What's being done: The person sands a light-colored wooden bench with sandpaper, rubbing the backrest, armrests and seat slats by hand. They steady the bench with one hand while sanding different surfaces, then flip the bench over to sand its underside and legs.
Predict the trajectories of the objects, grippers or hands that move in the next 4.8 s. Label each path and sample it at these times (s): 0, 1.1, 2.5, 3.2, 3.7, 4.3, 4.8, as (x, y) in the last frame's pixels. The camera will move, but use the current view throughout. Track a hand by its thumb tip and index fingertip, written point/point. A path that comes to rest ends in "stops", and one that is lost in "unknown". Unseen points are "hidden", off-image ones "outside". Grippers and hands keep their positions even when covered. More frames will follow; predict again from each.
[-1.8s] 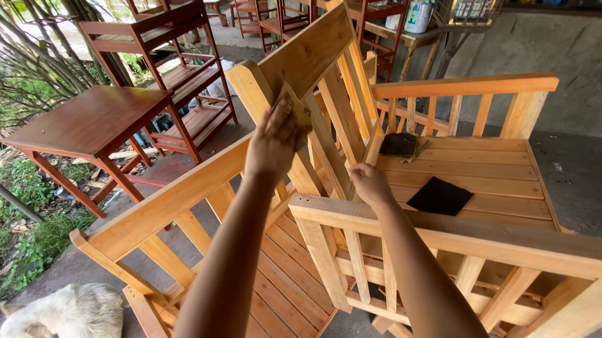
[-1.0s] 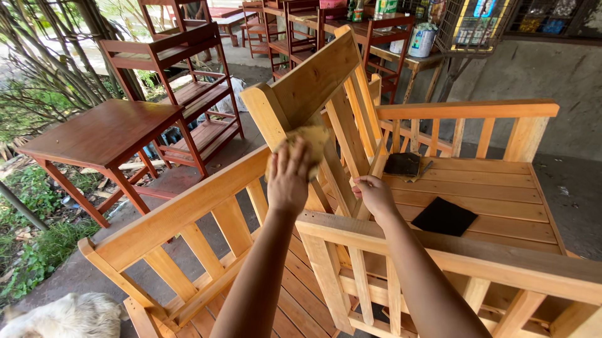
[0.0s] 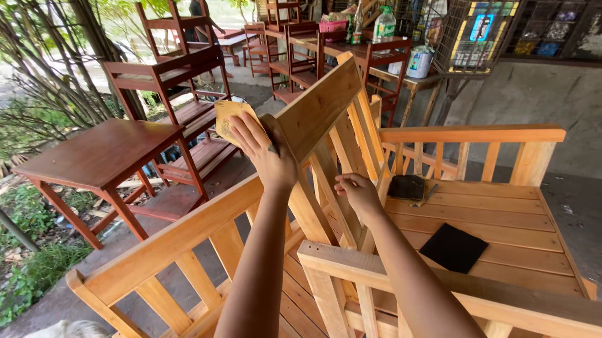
tan-backed sandpaper sheet: (240, 125) (284, 193) (283, 191) (260, 144) (331, 208) (374, 131) (304, 125)
left hand: (280, 140)/(249, 124) (316, 195)/(287, 172) (323, 197)/(314, 167) (312, 168)/(303, 142) (353, 221)/(352, 214) (283, 150)/(273, 141) (255, 116)/(260, 118)
right hand: (343, 182)/(337, 182) (349, 189)/(345, 187) (347, 198)/(356, 171) (365, 203)/(378, 174) (363, 200)/(359, 189) (370, 149)/(372, 141) (289, 130)/(301, 110)

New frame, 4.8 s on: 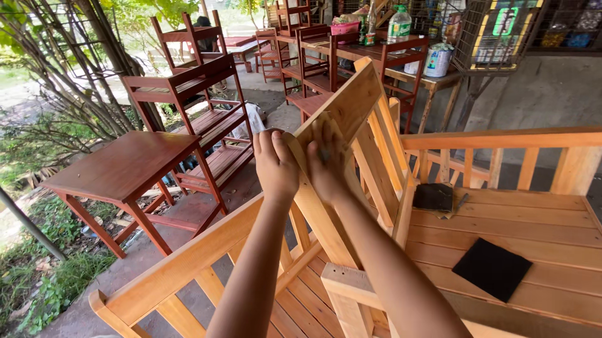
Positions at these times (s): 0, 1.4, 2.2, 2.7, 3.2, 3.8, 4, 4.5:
tan-backed sandpaper sheet: (326, 139) (342, 108) (335, 115) (339, 114) (338, 108) (327, 108) (317, 116) (309, 116)
left hand: (276, 134)/(280, 135) (295, 126)/(282, 128) (292, 124)/(281, 124) (293, 125)/(281, 125) (286, 125)/(282, 126) (281, 125)/(255, 107) (278, 125)/(251, 107) (278, 126)/(251, 109)
right hand: (311, 145)/(323, 123) (317, 108)/(325, 93) (321, 112)/(332, 94) (323, 112)/(335, 96) (319, 104)/(331, 87) (308, 106)/(310, 88) (293, 124)/(282, 117) (285, 122)/(273, 119)

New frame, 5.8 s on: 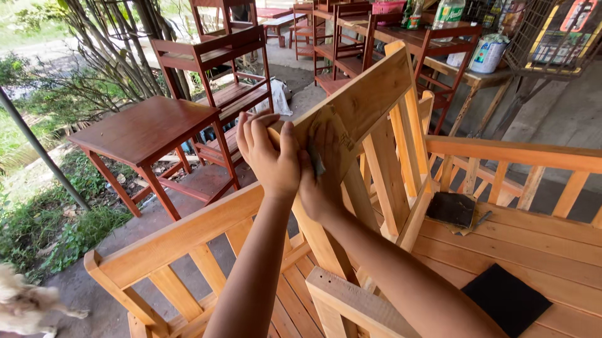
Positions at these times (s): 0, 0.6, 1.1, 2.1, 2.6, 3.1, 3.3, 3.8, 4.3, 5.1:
tan-backed sandpaper sheet: (329, 139) (345, 113) (351, 104) (362, 104) (372, 113) (366, 110) (329, 126) (331, 98) (335, 122) (354, 115)
right hand: (319, 138)/(335, 116) (328, 113)/(346, 89) (332, 102)/(347, 81) (341, 92)/(358, 78) (347, 105)/(363, 95) (343, 102)/(360, 89) (310, 135)/(327, 106) (312, 107)/(319, 85) (319, 127)/(335, 101) (336, 107)/(354, 95)

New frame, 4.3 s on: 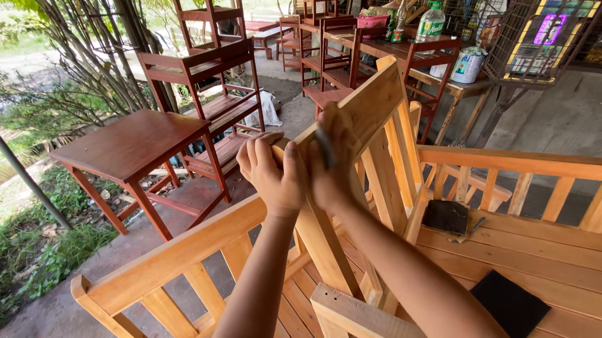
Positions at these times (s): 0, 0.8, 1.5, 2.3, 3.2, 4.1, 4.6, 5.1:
tan-backed sandpaper sheet: (336, 136) (353, 128) (347, 127) (294, 139) (242, 173) (240, 224) (227, 230) (233, 206)
light wooden slatted armchair: (448, 263) (448, 263) (448, 263) (399, 235) (365, 237) (364, 244) (341, 261) (352, 265)
left hand: (293, 144)/(280, 136) (294, 144)/(281, 135) (302, 145)/(282, 137) (229, 143)/(216, 140) (211, 150)/(204, 145) (187, 170)/(191, 160) (179, 188)/(185, 174) (175, 190)/(186, 178)
right hand: (320, 141)/(335, 115) (336, 121)/(352, 109) (329, 126)/(342, 105) (260, 145)/(277, 128) (229, 186)/(236, 163) (219, 218)/(235, 206) (215, 228)/(227, 214) (222, 208)/(236, 217)

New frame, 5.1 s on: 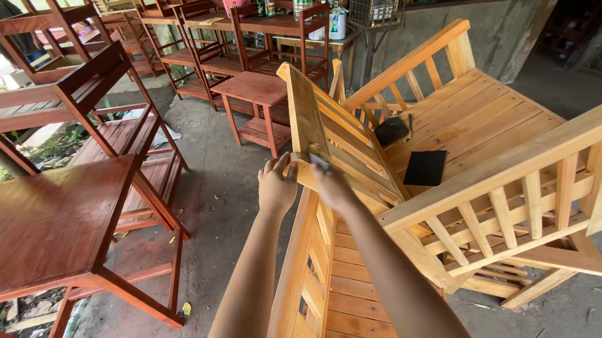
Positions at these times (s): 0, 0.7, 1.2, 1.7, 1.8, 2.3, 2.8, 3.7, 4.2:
tan-backed sandpaper sheet: (325, 164) (315, 150) (311, 151) (309, 151) (313, 159) (304, 167) (303, 166) (310, 164) (309, 171)
light wooden slatted armchair: (419, 158) (419, 172) stops
left hand: (294, 165)/(288, 154) (270, 165)/(276, 154) (270, 151)/(277, 138) (295, 121)/(296, 99) (300, 115)/(294, 95) (304, 114)/(313, 96) (305, 114)/(319, 101) (297, 118)/(301, 124) (292, 114)/(298, 121)
right hand: (323, 167)/(324, 175) (299, 153)/(310, 136) (300, 160)/(317, 137) (294, 151)/(313, 129) (297, 161)/(317, 141) (291, 155)/(310, 158) (293, 161)/(307, 151) (302, 176)/(313, 161) (303, 180)/(313, 158)

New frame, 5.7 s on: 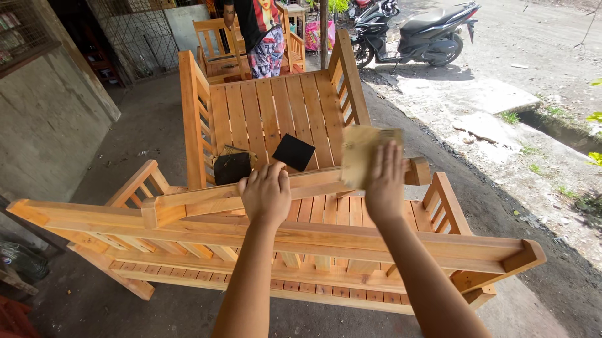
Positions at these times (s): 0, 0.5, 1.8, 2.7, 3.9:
tan-backed sandpaper sheet: (371, 158) (380, 160) (339, 168) (364, 156) (295, 165)
left hand: (281, 170)/(281, 166) (312, 174)/(304, 150) (275, 167)/(271, 161) (269, 165)/(268, 160) (163, 178)/(156, 171)
right hand: (364, 172)/(369, 145) (378, 179)/(380, 149) (323, 189)/(327, 160) (342, 171)/(342, 151) (283, 187)/(285, 163)

